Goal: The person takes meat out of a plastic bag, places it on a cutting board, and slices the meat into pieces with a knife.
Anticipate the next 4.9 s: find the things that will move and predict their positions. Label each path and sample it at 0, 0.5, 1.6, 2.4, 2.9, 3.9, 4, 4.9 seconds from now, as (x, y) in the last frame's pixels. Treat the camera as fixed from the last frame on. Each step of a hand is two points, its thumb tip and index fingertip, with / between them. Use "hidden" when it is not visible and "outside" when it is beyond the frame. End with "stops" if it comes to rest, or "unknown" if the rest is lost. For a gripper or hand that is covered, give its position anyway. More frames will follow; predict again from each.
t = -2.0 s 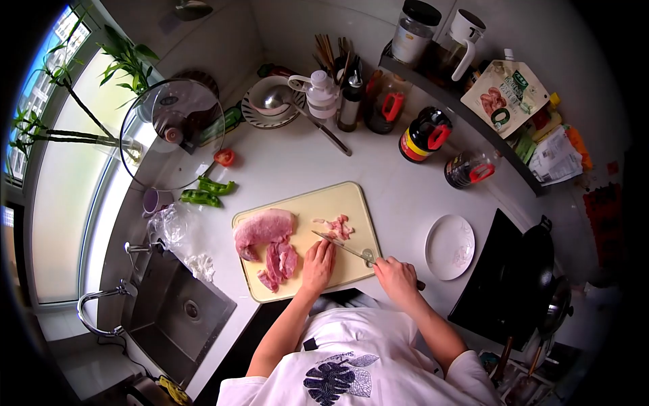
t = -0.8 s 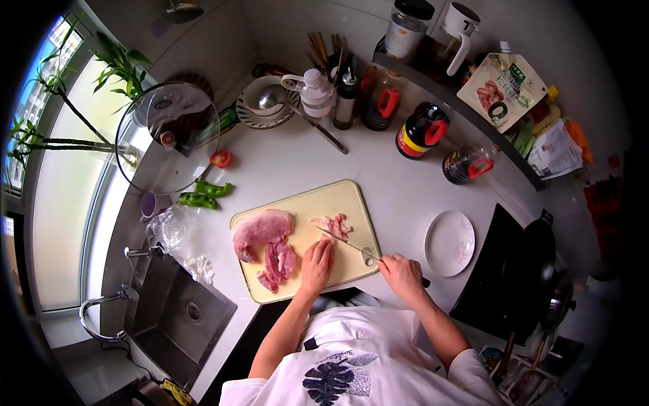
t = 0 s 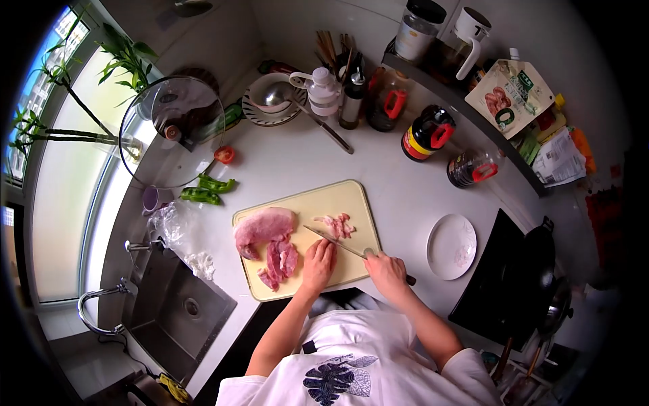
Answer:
right hand: (368, 262)/(373, 262) (364, 259)/(371, 260) (364, 260)/(371, 260) (378, 266)/(386, 267) (371, 260)/(379, 261) (370, 265)/(375, 266) (368, 265)/(374, 266) (361, 263)/(369, 264)

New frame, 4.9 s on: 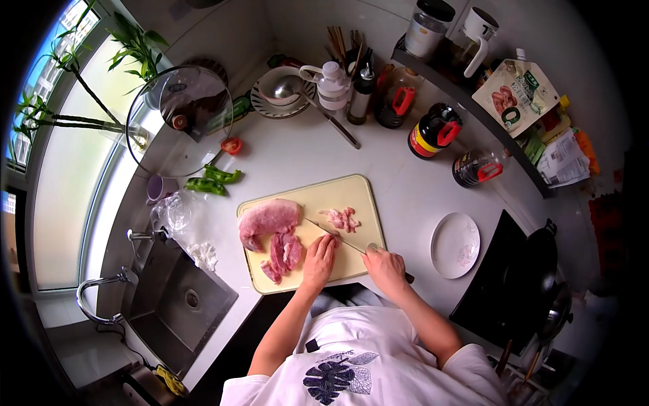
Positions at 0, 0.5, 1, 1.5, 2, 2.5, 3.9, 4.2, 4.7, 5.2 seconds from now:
kitchen knife with dark handle: (355, 248) (346, 244) (358, 250) (366, 255) (355, 247) (346, 244) (361, 254) (346, 245) (352, 237) (369, 259)
right hand: (365, 257)/(373, 258) (357, 253)/(362, 254) (367, 257)/(374, 259) (373, 263)/(382, 265) (365, 256)/(373, 258) (355, 252)/(362, 253) (368, 262)/(376, 264) (355, 255)/(362, 256) (360, 246)/(369, 250) (376, 265)/(384, 267)

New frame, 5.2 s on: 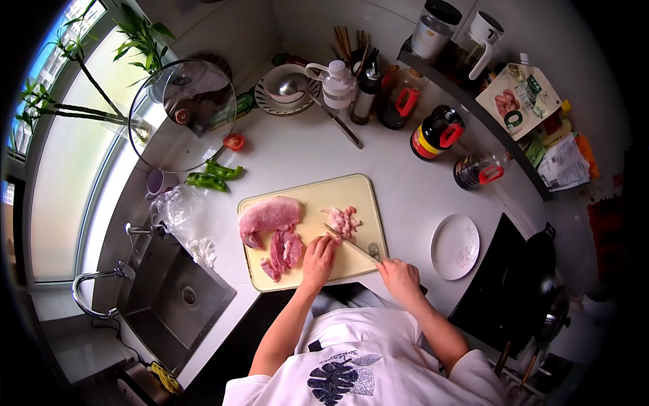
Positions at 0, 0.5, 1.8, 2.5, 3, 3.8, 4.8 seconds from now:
kitchen knife with dark handle: (370, 258) (373, 251) (356, 253) (368, 261) (363, 259) stops
right hand: (377, 265)/(385, 267) (379, 260)/(387, 263) (365, 262)/(372, 264) (375, 270)/(383, 272) (368, 269)/(376, 269) (378, 261)/(386, 263) (371, 263)/(379, 264)

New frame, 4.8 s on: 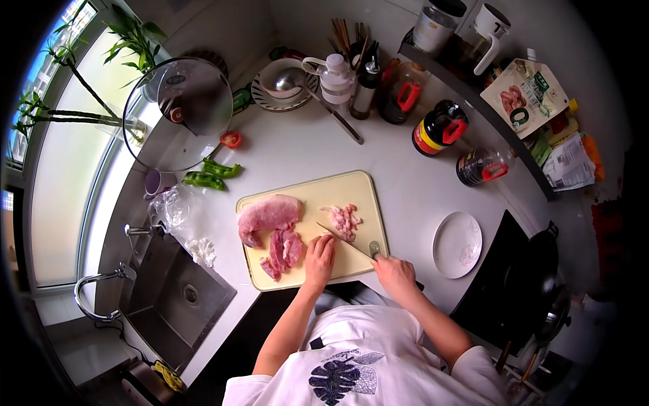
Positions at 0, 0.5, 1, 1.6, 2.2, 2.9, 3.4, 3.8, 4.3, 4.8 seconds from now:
kitchen knife with dark handle: (366, 255) (375, 256) (360, 253) (367, 257) (368, 262) (348, 248) (364, 251) (366, 254) (364, 252) (370, 261)
right hand: (372, 263)/(380, 264) (381, 265)/(389, 267) (368, 264)/(376, 266) (372, 264)/(380, 266) (376, 272)/(383, 273) (355, 257)/(364, 259) (372, 260)/(379, 264) (373, 263)/(381, 266) (371, 261)/(379, 264) (377, 270)/(385, 272)

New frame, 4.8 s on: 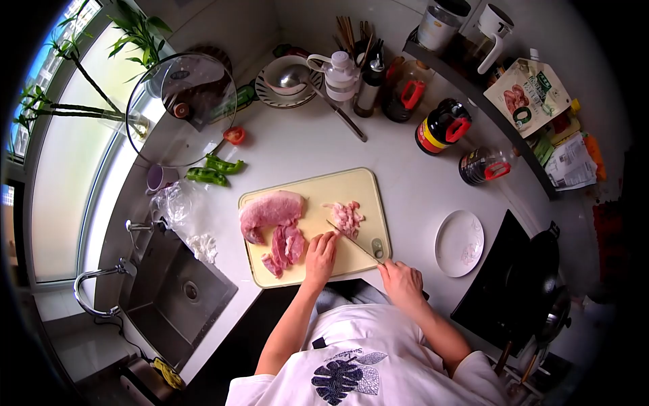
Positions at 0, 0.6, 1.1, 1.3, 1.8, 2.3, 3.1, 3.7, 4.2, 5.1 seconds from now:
kitchen knife with dark handle: (373, 258) (361, 250) (364, 250) (367, 252) (365, 255) (357, 241) (371, 259) (367, 251) (361, 253) (372, 256)
right hand: (380, 267)/(388, 269) (367, 258)/(375, 261) (371, 260)/(378, 262) (373, 261)/(381, 263) (370, 264)/(378, 266) (363, 250)/(372, 253) (375, 268)/(383, 270) (372, 259)/(381, 262) (369, 263)/(377, 265) (379, 264)/(387, 267)

